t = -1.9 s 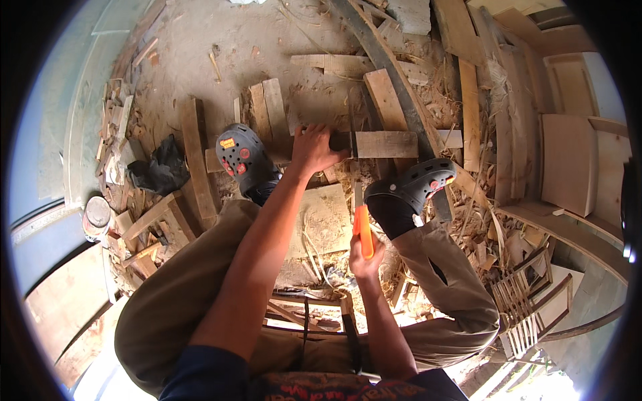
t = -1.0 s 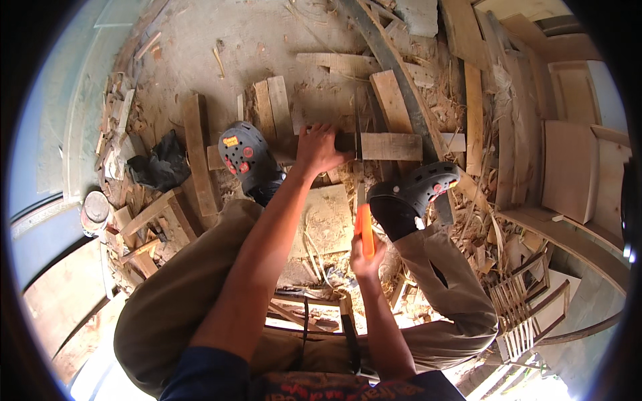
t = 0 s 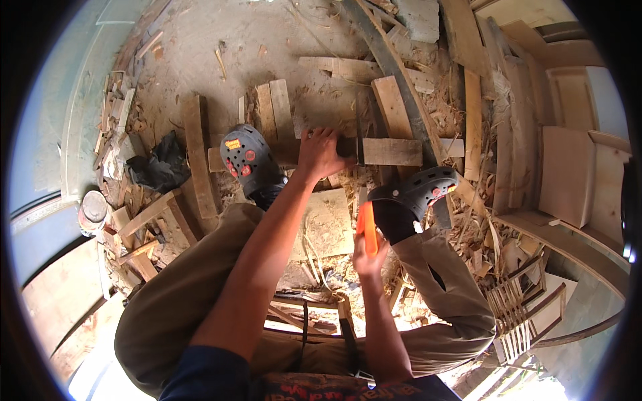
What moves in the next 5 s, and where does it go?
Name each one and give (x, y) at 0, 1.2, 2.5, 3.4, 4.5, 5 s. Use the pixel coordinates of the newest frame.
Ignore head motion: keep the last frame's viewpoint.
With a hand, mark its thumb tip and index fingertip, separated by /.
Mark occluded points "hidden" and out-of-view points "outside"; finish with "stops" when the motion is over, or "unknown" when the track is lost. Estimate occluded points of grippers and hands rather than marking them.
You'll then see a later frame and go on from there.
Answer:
hand saw with orange handle: (363, 190) (396, 195) (365, 199) (366, 201) (366, 211) (371, 181)
left hand: (352, 157)/(339, 132) (352, 172)/(342, 140) (351, 158)/(348, 142) (355, 156)/(351, 144) stops
right hand: (360, 232)/(360, 236) (393, 251)/(390, 258) (362, 246)/(361, 238) (360, 247)/(363, 252) (360, 253)/(361, 258) (364, 219)/(362, 224)

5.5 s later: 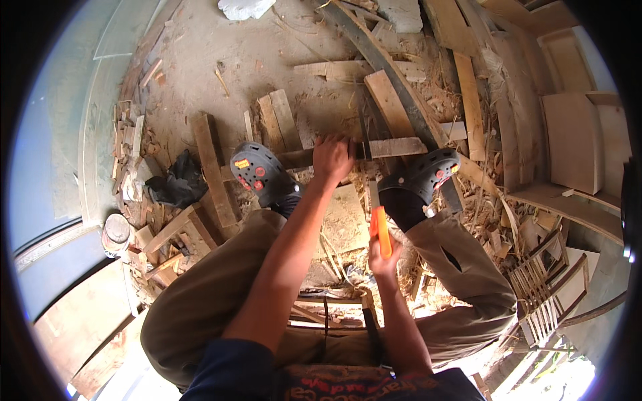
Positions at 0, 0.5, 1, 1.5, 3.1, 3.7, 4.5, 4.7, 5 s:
hand saw with orange handle: (373, 192) (375, 176) (377, 179) (372, 200) (434, 197) (403, 197) (387, 207) (389, 216) (385, 217)
long weathered wooden plank: (324, 155) (326, 154) (328, 157) (321, 155) (320, 140) (323, 146) (324, 154) stops
left hand: (352, 141)/(350, 141) (349, 137)/(344, 141) (353, 140)/(348, 144) (346, 135)/(342, 137) (345, 160)/(332, 125) (347, 162)/(336, 129) (350, 166)/(341, 135) stops
right hand: (372, 235)/(372, 240) (372, 217)/(372, 224) (373, 221)/(374, 226) (372, 241)/(370, 241) (430, 257)/(424, 247) (404, 253)/(403, 245) (383, 259)/(387, 262) (386, 260)/(389, 263) (384, 265)/(385, 272)

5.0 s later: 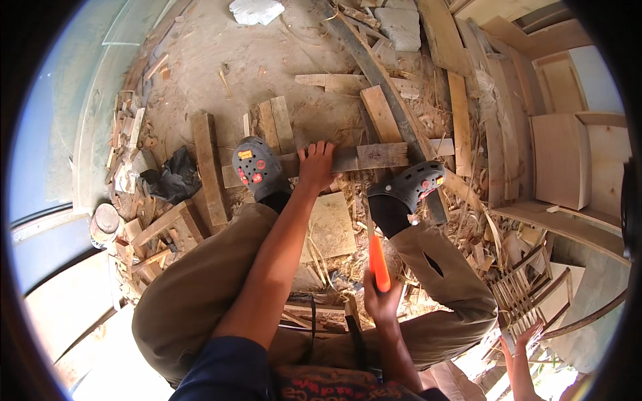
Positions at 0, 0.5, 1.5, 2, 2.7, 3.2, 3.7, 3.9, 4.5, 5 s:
hand saw with orange handle: (371, 223) (374, 222) (372, 192) (376, 195) (368, 208) (366, 188) (366, 184) (372, 231) (362, 157) (412, 182)
right hand: (369, 268)/(369, 275) (370, 259)/(369, 268) (362, 227)/(364, 229) (369, 243)/(369, 247) (362, 252)/(362, 261) (361, 232)/(363, 243) (357, 230)/(359, 240) (369, 265)/(368, 269) (357, 201)/(360, 207) (395, 248)/(397, 253)

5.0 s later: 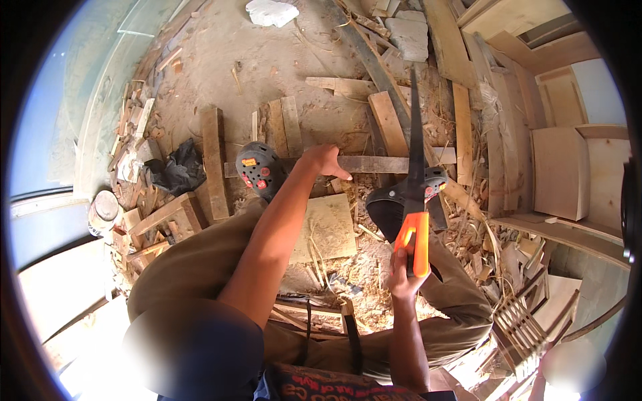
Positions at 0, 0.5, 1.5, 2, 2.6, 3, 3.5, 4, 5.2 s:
hand saw with orange handle: (415, 185) (382, 198) (369, 209) (370, 219) (373, 220) (371, 206) (367, 186) (364, 217) (365, 213)
left hand: (346, 180)/(333, 152) (340, 167)/(334, 135) (342, 183)/(341, 152) (341, 182)/(342, 151) (341, 182)/(343, 152) (340, 183)/(342, 152) (340, 183)/(342, 151) (337, 182)/(340, 150) (336, 182)/(335, 153)
right hand: (397, 250)/(399, 255) (377, 253)/(378, 255) (363, 257)/(362, 266) (362, 275)/(363, 276) (367, 267)/(365, 275) (367, 246)/(365, 256) (361, 235)/(361, 246) (360, 254)/(361, 249) (356, 247)/(358, 242)

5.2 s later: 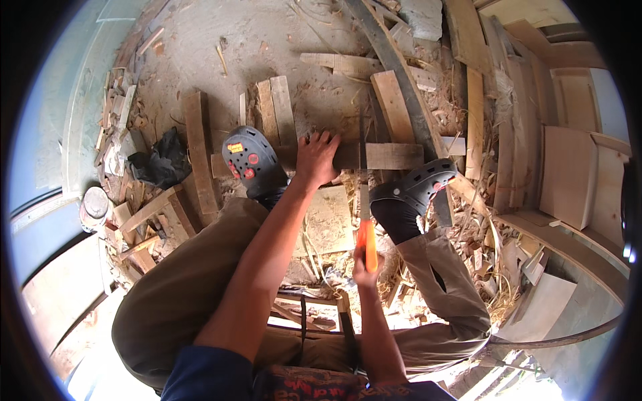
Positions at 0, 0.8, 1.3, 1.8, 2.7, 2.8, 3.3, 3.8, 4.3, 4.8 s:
hand saw with orange handle: (365, 206) (365, 196) (372, 168) (361, 210) (369, 223) (397, 234) (390, 230) (367, 211) (363, 215) (364, 207)
left hand: (334, 171)/(335, 140) (338, 169)/(339, 137) (341, 170)/(342, 139) (333, 170)/(337, 140) (333, 168)/(334, 134) (343, 172)/(338, 133) (345, 164)/(345, 133) (348, 166)/(345, 139) (345, 165)/(342, 138) (344, 160)/(343, 135)
right hand: (354, 242)/(357, 236) (357, 235)/(358, 236) (357, 217)/(360, 221) (355, 241)/(355, 243) (364, 281)/(366, 275) (380, 301)/(379, 299) (377, 288)/(376, 288) (356, 262)/(356, 264) (349, 262)/(350, 262) (357, 243)/(356, 246)

